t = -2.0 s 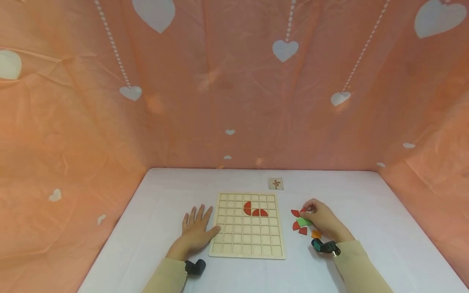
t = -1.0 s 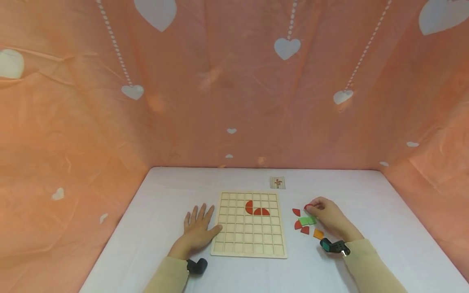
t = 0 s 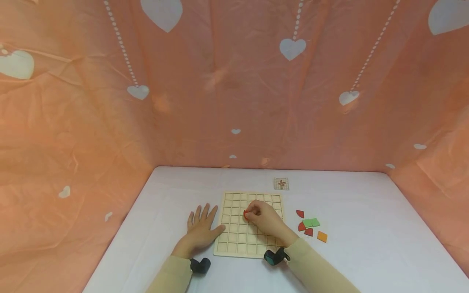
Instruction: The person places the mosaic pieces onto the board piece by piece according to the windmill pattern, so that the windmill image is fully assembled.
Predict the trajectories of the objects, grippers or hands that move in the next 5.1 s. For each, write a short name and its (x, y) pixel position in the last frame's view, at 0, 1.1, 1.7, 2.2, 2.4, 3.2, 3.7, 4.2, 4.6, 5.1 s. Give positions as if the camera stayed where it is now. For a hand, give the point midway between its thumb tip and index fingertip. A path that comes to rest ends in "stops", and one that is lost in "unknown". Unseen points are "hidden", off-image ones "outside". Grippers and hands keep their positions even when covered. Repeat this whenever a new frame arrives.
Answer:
right hand: (243, 214) (239, 218) (241, 217) (267, 209) (279, 208) (302, 216) (307, 216) (303, 215) stops

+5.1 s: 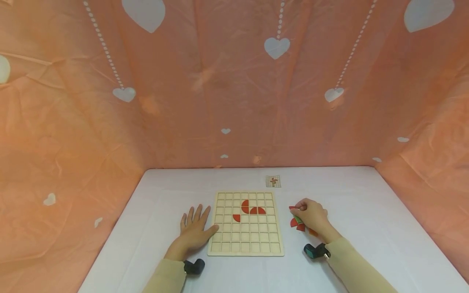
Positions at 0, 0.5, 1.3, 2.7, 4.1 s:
red quarter-circle piece: (292, 208) (291, 208) (287, 208) (243, 217) (244, 217)
right hand: (291, 211) (290, 210) (284, 208) (241, 215) (238, 218)

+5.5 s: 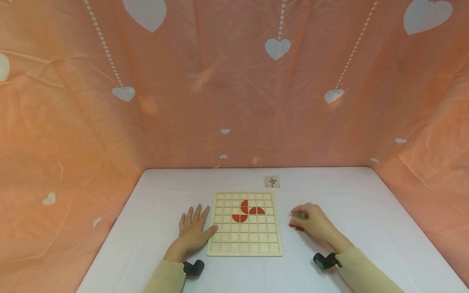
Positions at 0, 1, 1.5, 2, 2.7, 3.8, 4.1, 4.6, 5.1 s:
red quarter-circle piece: (292, 225) (290, 220) (290, 220) (289, 219) (255, 218) stops
right hand: (288, 217) (287, 220) (287, 220) (286, 219) (254, 218) (248, 220) stops

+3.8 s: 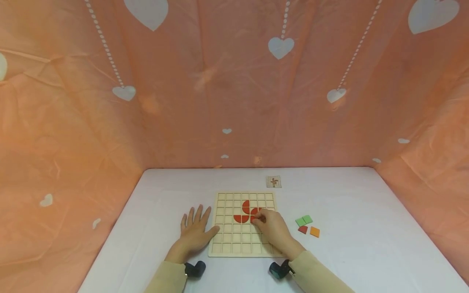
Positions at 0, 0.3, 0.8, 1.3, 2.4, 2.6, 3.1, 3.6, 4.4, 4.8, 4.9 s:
red quarter-circle piece: (303, 230) (303, 230) (303, 230) (303, 230) (303, 230) (301, 230) (302, 229) (302, 229) (303, 229) (298, 222) (291, 220)
right hand: (250, 221) (250, 221) (251, 221) (252, 222) (300, 223) (300, 226) (301, 229) (300, 231) (303, 231) (294, 224) (288, 221)

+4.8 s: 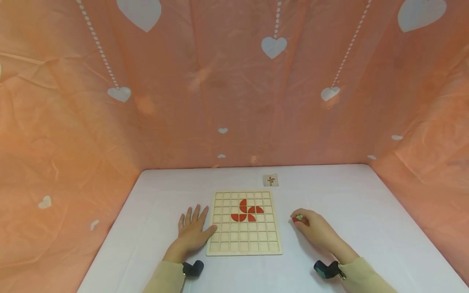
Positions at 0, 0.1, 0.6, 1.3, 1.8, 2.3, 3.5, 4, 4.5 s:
red quarter-circle piece: (295, 220) (287, 218) (271, 218) (255, 222) (253, 222) (252, 224) stops
right hand: (290, 221) (285, 219) (266, 218) (250, 223) (248, 226) (247, 226) (252, 223) (268, 213) (299, 212)

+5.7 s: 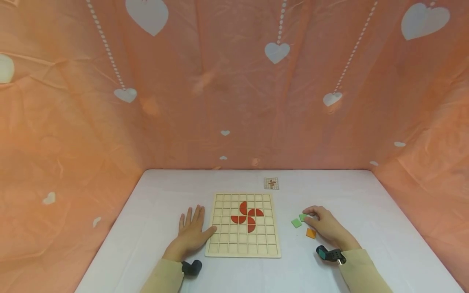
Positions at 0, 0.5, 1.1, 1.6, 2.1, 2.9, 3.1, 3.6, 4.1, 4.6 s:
green square piece: (303, 217) (303, 217) (303, 217) (302, 216) (304, 216) (260, 219) (254, 220) (244, 226) (242, 228) (242, 229)
right hand: (301, 217) (301, 218) (302, 218) (302, 218) (303, 216) (259, 220) (253, 220) (243, 225) (240, 226) (240, 228)

